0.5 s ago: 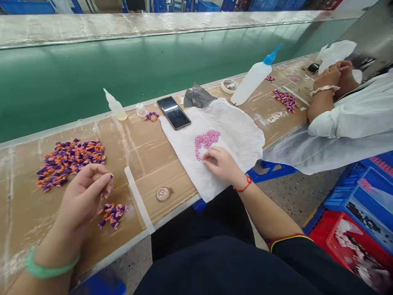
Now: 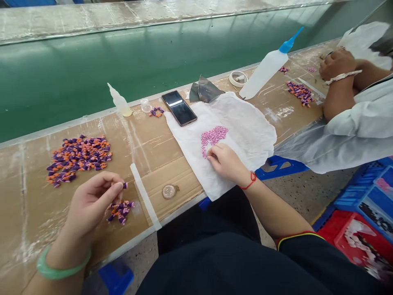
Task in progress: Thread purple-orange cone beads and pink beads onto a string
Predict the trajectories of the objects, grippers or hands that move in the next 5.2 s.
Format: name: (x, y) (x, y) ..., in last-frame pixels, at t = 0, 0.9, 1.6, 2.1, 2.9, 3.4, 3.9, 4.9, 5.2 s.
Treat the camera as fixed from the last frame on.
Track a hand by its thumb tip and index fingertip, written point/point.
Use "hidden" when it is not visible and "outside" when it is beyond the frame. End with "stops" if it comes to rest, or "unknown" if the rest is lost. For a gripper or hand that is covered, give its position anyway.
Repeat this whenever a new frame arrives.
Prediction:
purple-orange cone bead: (125, 185) hidden (188, 207) (155, 207) (146, 221) (149, 236) (156, 237) (158, 236) (169, 234)
tiny pink bead: hidden hidden hidden hidden hidden (159, 225) (161, 234) (165, 231) (172, 232)
left hand: (125, 182)/(122, 188) (188, 200)/(197, 202) (185, 204)/(186, 213) (153, 205)/(155, 206) (151, 223)/(148, 221) (151, 245)/(151, 238) (157, 245)/(156, 238) (163, 245)/(161, 236) (174, 238)/(169, 237)
right hand: (210, 157)/(211, 160) (201, 193)/(200, 208) (194, 200)/(199, 209) (186, 194)/(190, 204) (167, 192)/(175, 195) (156, 230)/(169, 228) (162, 232)/(173, 239) (173, 226)/(168, 237) (179, 223)/(178, 239)

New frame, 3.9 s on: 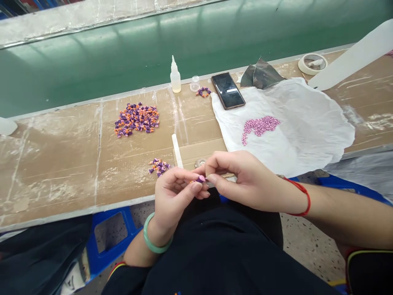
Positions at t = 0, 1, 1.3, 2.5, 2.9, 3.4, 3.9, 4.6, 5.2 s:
purple-orange cone bead: (201, 179) (206, 178) (215, 179) (204, 186) (155, 166) hidden hidden hidden hidden
purple-orange cone bead: hidden hidden hidden hidden hidden hidden (145, 137) (211, 180) (233, 183)
tiny pink bead: (206, 179) (211, 177) (216, 180) (206, 185) hidden hidden hidden hidden hidden
left hand: (204, 183)/(198, 182) (211, 183)/(206, 180) (217, 185)/(216, 180) (200, 186)/(201, 188) (150, 167)/(149, 165) (131, 134)/(127, 135) (147, 139)/(143, 139) (215, 179)/(207, 180) (233, 180)/(230, 186)
right hand: (206, 178)/(216, 186) (219, 175)/(213, 182) (224, 176)/(221, 186) (230, 180)/(226, 185) (247, 164)/(244, 165) (253, 160)/(250, 162) (261, 151)/(257, 152) (251, 144)/(248, 148) (247, 143)/(244, 148)

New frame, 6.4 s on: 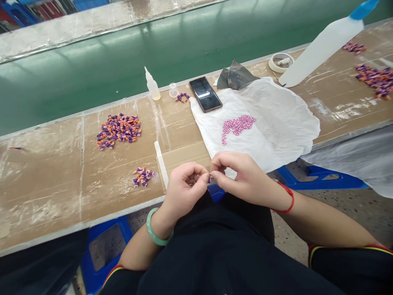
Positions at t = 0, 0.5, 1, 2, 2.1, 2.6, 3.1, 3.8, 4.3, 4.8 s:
purple-orange cone bead: (209, 179) (166, 176) (167, 179) (168, 181) (168, 180) (170, 181) (172, 183) hidden hidden hidden
purple-orange cone bead: hidden hidden hidden hidden hidden hidden hidden hidden (128, 150) (155, 166)
tiny pink bead: (210, 173) hidden hidden (173, 179) (173, 179) (171, 180) (174, 182) hidden hidden hidden
left hand: (208, 175)/(207, 182) (169, 178)/(166, 176) (170, 181)/(168, 181) (171, 186)/(167, 183) (171, 186)/(168, 183) (172, 186)/(169, 184) (167, 182)/(167, 185) (130, 145)/(132, 146) (127, 151)/(129, 151) (157, 168)/(153, 167)
right hand: (213, 173)/(218, 179) (191, 164)/(194, 169) (183, 167)/(189, 170) (172, 180)/(177, 184) (173, 179)/(178, 184) (176, 179)/(179, 188) (194, 172)/(188, 178) (222, 153)/(219, 157) (228, 147)/(226, 150) (238, 140)/(235, 144)

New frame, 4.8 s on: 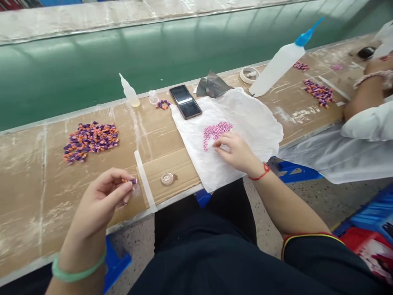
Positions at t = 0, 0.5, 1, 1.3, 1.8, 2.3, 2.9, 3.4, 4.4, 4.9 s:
purple-orange cone bead: (133, 181) (160, 203) (164, 207) (180, 203) (196, 195) (191, 187) (189, 193) (166, 193) (150, 194) (151, 198)
tiny pink bead: hidden hidden hidden hidden (193, 171) (190, 180) (189, 187) hidden hidden (157, 195)
left hand: (135, 184)/(131, 183) (159, 200)/(157, 202) (162, 202)/(163, 209) (182, 196)/(182, 194) (197, 190)/(195, 175) (191, 182)/(192, 185) (188, 190)/(187, 196) (167, 194)/(165, 189) (150, 199)/(151, 196) (154, 205)/(152, 199)
right hand: (217, 147)/(215, 150) (210, 151)/(210, 154) (206, 151)/(207, 156) (201, 153)/(205, 158) (195, 171)/(194, 174) (190, 179)/(192, 182) (192, 184)/(194, 191) (185, 179)/(188, 186) (160, 183)/(166, 186) (157, 195)/(163, 199)

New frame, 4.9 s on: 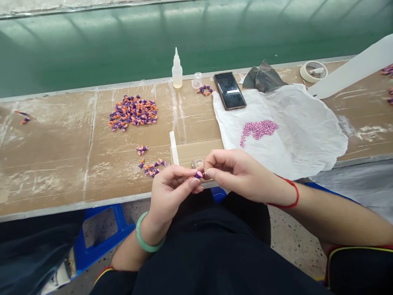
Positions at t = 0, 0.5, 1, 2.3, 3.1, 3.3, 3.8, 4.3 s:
purple-orange cone bead: hidden hidden hidden hidden (166, 139) (175, 144) (181, 161) (193, 185)
left hand: (204, 181)/(196, 176) (207, 181)/(198, 176) (208, 182)/(199, 177) (142, 123)/(146, 126) (170, 144)/(163, 138) (180, 150)/(171, 148) (187, 158)/(178, 165) (195, 179)/(188, 184)
right hand: (204, 173)/(208, 178) (207, 174)/(207, 181) (208, 176)/(211, 184) (257, 149)/(248, 151) (264, 147)/(259, 150) (252, 148)/(251, 151) (252, 149)/(248, 152) (246, 149)/(244, 152)

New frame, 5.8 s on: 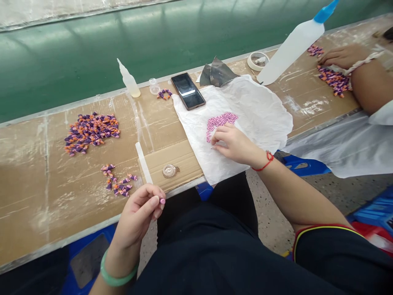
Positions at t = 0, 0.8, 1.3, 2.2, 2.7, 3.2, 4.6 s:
purple-orange cone bead: (162, 201) (181, 198) (179, 195) (177, 189) (160, 195) (155, 195) (157, 192)
tiny pink bead: hidden hidden hidden (186, 178) hidden hidden (163, 189)
left hand: (160, 196)/(159, 202) (180, 192)/(179, 199) (195, 182)/(197, 187) (181, 188)/(177, 191) (164, 198)/(161, 199) (160, 197)/(157, 196) (160, 197)/(157, 193)
right hand: (214, 145)/(214, 147) (212, 150)/(212, 155) (201, 174)/(201, 183) (189, 176)/(194, 184) (169, 168)/(177, 170) (167, 170)/(173, 172) (167, 188)/(173, 197)

